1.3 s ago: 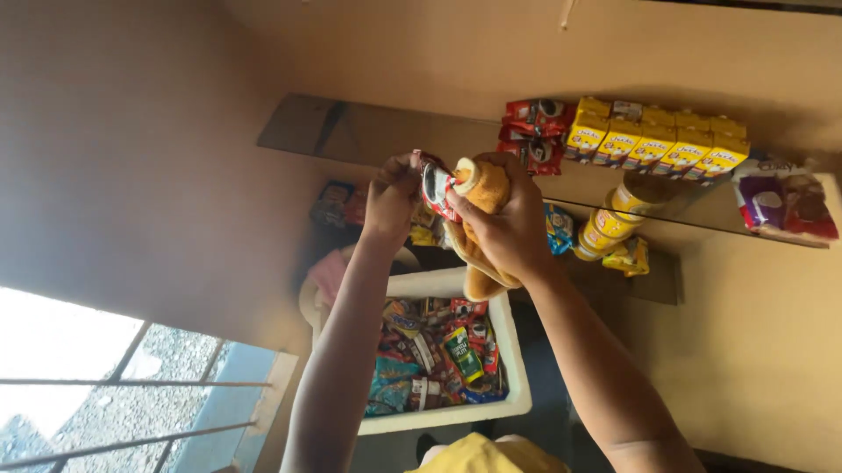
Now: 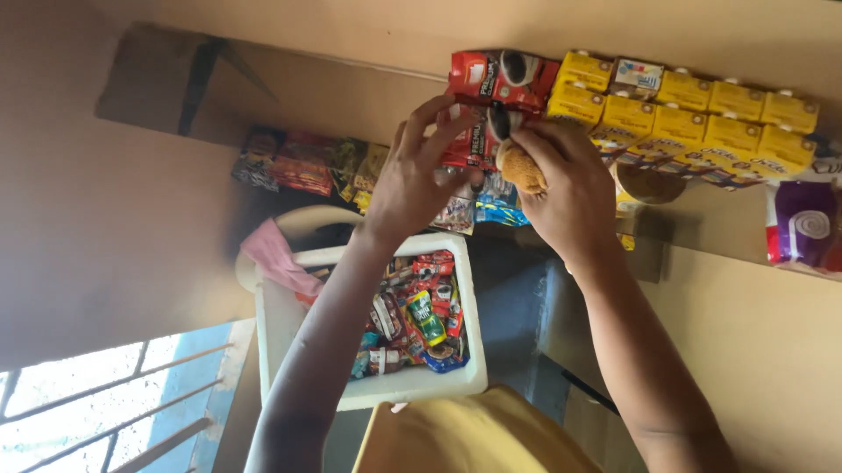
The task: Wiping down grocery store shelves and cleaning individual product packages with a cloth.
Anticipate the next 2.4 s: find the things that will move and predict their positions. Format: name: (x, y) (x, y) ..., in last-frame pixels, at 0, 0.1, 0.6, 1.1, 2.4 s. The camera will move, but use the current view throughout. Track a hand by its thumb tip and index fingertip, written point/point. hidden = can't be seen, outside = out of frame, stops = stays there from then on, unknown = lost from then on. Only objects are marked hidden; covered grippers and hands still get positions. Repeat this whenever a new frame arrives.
orange cleaning cloth: (521, 169) (519, 171) (519, 173) (519, 171) (461, 326)
left hand: (482, 177)/(470, 113) (468, 164)/(469, 117) (467, 165)/(463, 116) (463, 164)/(466, 118) (417, 336)/(412, 323)
right hand: (513, 167)/(516, 133) (517, 168)/(514, 133) (522, 179)/(514, 138) (512, 173)/(516, 136) (450, 313)/(456, 291)

